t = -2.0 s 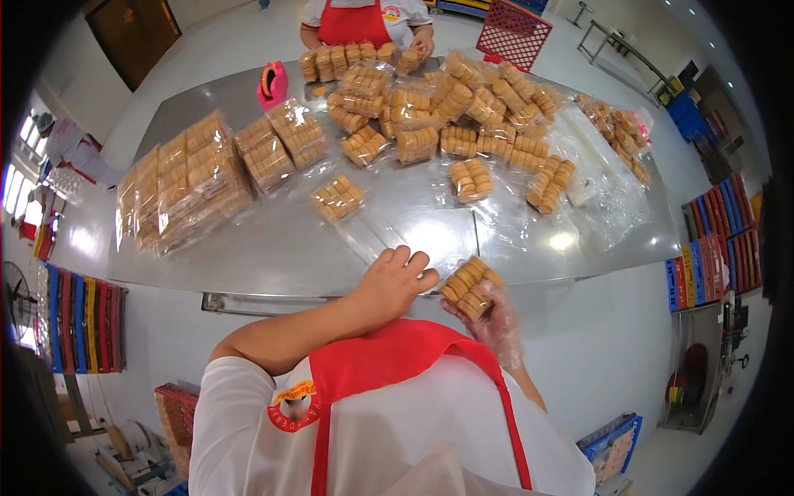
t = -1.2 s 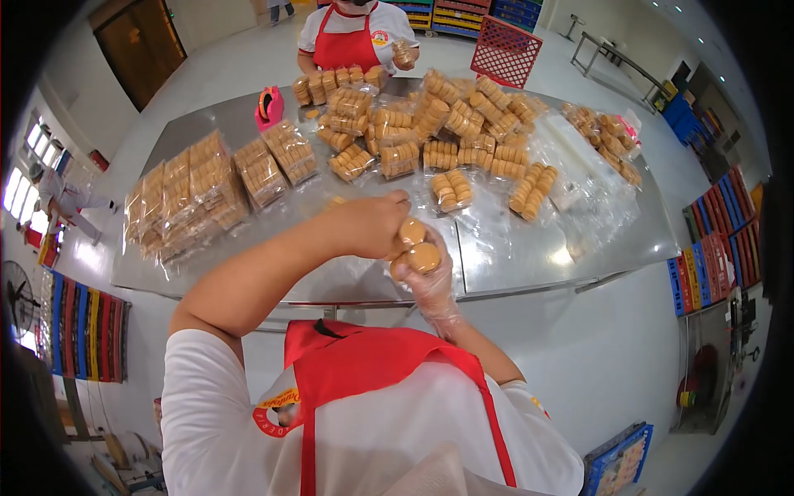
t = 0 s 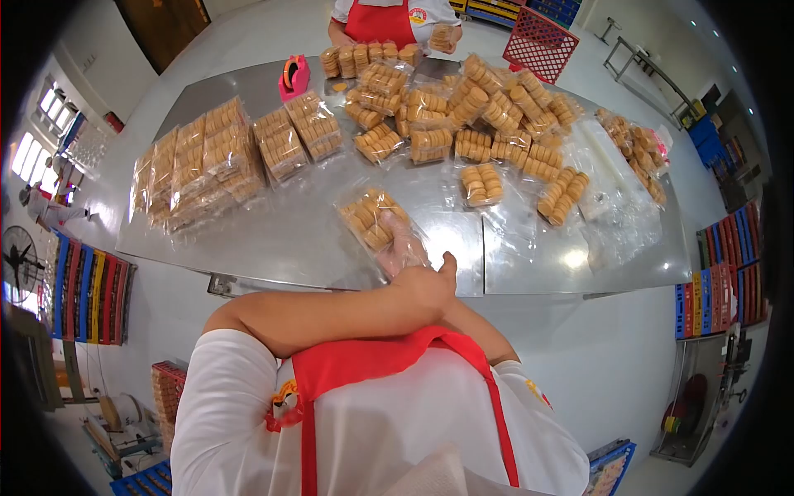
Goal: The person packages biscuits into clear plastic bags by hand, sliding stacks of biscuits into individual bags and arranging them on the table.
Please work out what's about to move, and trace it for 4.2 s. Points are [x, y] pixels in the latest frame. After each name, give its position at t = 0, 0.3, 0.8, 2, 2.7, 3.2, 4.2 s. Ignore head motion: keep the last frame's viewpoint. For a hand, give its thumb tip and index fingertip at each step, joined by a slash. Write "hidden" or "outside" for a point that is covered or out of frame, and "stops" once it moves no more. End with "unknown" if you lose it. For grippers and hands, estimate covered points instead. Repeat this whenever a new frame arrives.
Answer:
clear-wrapped biscuit pack: [378, 223] [376, 214] [369, 194] [345, 180] [347, 179] [348, 177] [349, 192]
clear-wrapped biscuit pack: [362, 208] [362, 208] [362, 208] [342, 186] [346, 187] [350, 190] [353, 217]
large clear plastic bag: [387, 237] [387, 233] [387, 229] [358, 208] [357, 211] [365, 208] [356, 195]
left hand: [434, 301]/[444, 255] [423, 295]/[443, 246] [442, 306]/[447, 268] [329, 194]/[316, 184] [328, 189]/[319, 180] [338, 211]/[349, 203] [328, 248]/[334, 240]
right hand: [387, 230]/[382, 219] [410, 232]/[428, 228] [393, 212]/[388, 217] [339, 212]/[335, 191] [340, 202]/[341, 209] [401, 290]/[407, 295] [459, 189]/[464, 184]

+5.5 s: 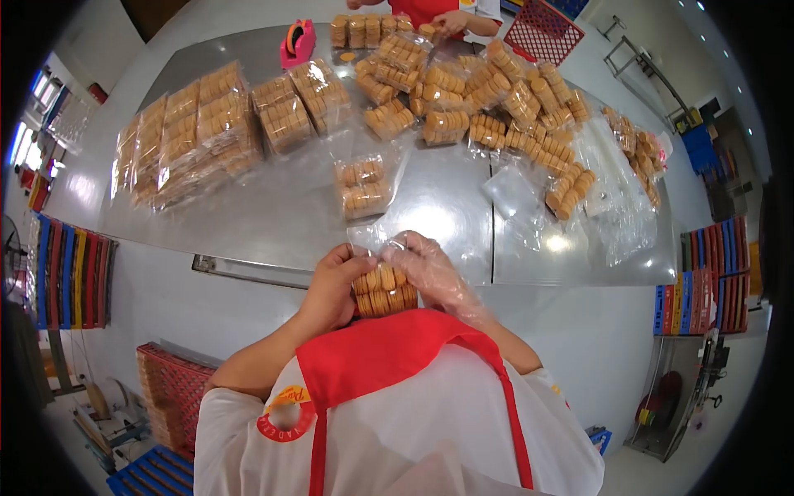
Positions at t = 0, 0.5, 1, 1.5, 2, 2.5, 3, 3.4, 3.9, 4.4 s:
clear-wrapped biscuit pack: [361, 172] [361, 172] [361, 172] [361, 172] [361, 172] [361, 172] [361, 172] [361, 164] [360, 154] [360, 143]
clear-wrapped biscuit pack: [366, 201] [366, 201] [366, 201] [366, 201] [366, 201] [366, 201] [366, 201] [366, 201] [365, 180] [364, 158]
clear-wrapped biscuit pack: [383, 288] [379, 297] [371, 300] [363, 301] [365, 291] [405, 276] [389, 86] [375, 145] [382, 189] hidden
left hand: [370, 257]/[375, 254] [348, 276]/[361, 267] [348, 301]/[361, 288] [337, 292]/[350, 282] [355, 269]/[364, 271] [358, 257]/[364, 247] [341, 125]/[331, 111] [333, 161]/[357, 112] [356, 181]/[375, 114] [364, 263]/[388, 239]
right hand: [393, 249]/[386, 258] [392, 268]/[378, 273] [388, 288]/[374, 280] [376, 276]/[364, 272] [360, 324]/[358, 256] [409, 265]/[396, 254] [392, 92]/[373, 43] [387, 171]/[363, 138] [374, 206]/[359, 203] [359, 200]/[355, 172]

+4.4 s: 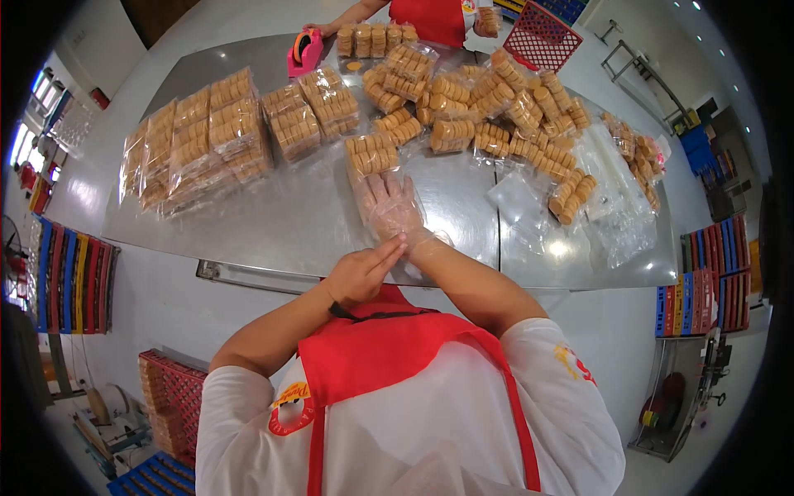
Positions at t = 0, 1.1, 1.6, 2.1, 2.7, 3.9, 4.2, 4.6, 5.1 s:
clear-wrapped biscuit pack: [491, 140] [491, 140] [487, 177] [416, 245] [397, 293] [392, 297] [417, 258] [465, 273] [435, 241]
left hand: [377, 268]/[401, 244] [324, 225]/[321, 212] [348, 220]/[340, 198] [425, 251]/[412, 198] [371, 258]/[370, 261] [390, 315]/[377, 284] [401, 248]/[395, 261] [423, 258]/[425, 239] [406, 231]/[429, 202]
right hand: [370, 207]/[366, 180] [467, 166]/[472, 166] [513, 152]/[514, 155] [480, 169]/[448, 174] [409, 255]/[401, 260] [415, 281]/[395, 273] [457, 261]/[415, 238] [481, 270]/[465, 250] [442, 240]/[441, 219]

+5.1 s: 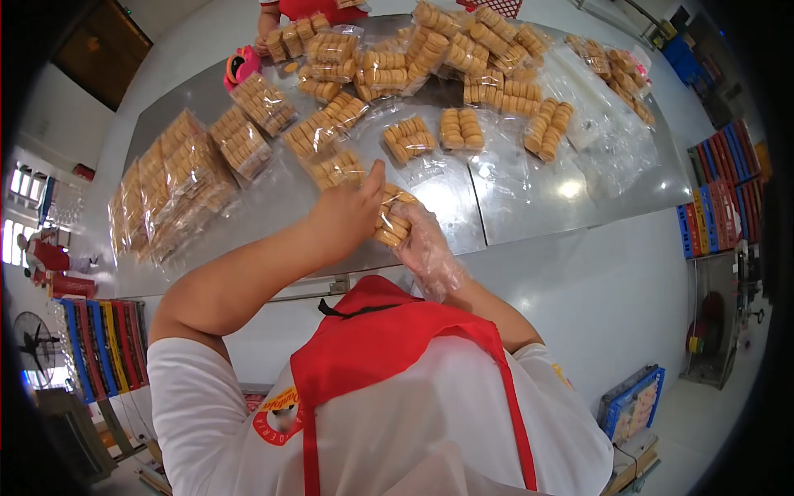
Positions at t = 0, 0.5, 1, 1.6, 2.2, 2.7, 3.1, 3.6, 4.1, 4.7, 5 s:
large clear plastic bag: [344, 176] [358, 187] [348, 186] [345, 184] [344, 183] [344, 187] [347, 191] [344, 183] stops
clear-wrapped biscuit pack: [395, 216] [391, 188] [378, 195] [372, 190] [367, 190] [367, 193] [373, 201] [413, 225] [408, 217] [365, 289] [360, 296]
left hand: [356, 215]/[373, 179] [409, 231]/[422, 190] [399, 234]/[406, 202] [392, 236]/[402, 197] [378, 240]/[396, 202] [389, 237]/[403, 197] [391, 244]/[403, 207] [373, 223]/[388, 188] [401, 218]/[382, 187] [329, 259]/[337, 268] [317, 269]/[321, 270]
right hand: [396, 214]/[391, 192] [398, 196]/[405, 177] [406, 209]/[394, 197] [386, 213]/[376, 195] [380, 207]/[373, 194] [377, 214]/[371, 197] [386, 222]/[373, 212] [411, 239]/[405, 216] [434, 233]/[412, 195] [365, 253]/[370, 260] [355, 248]/[356, 254]

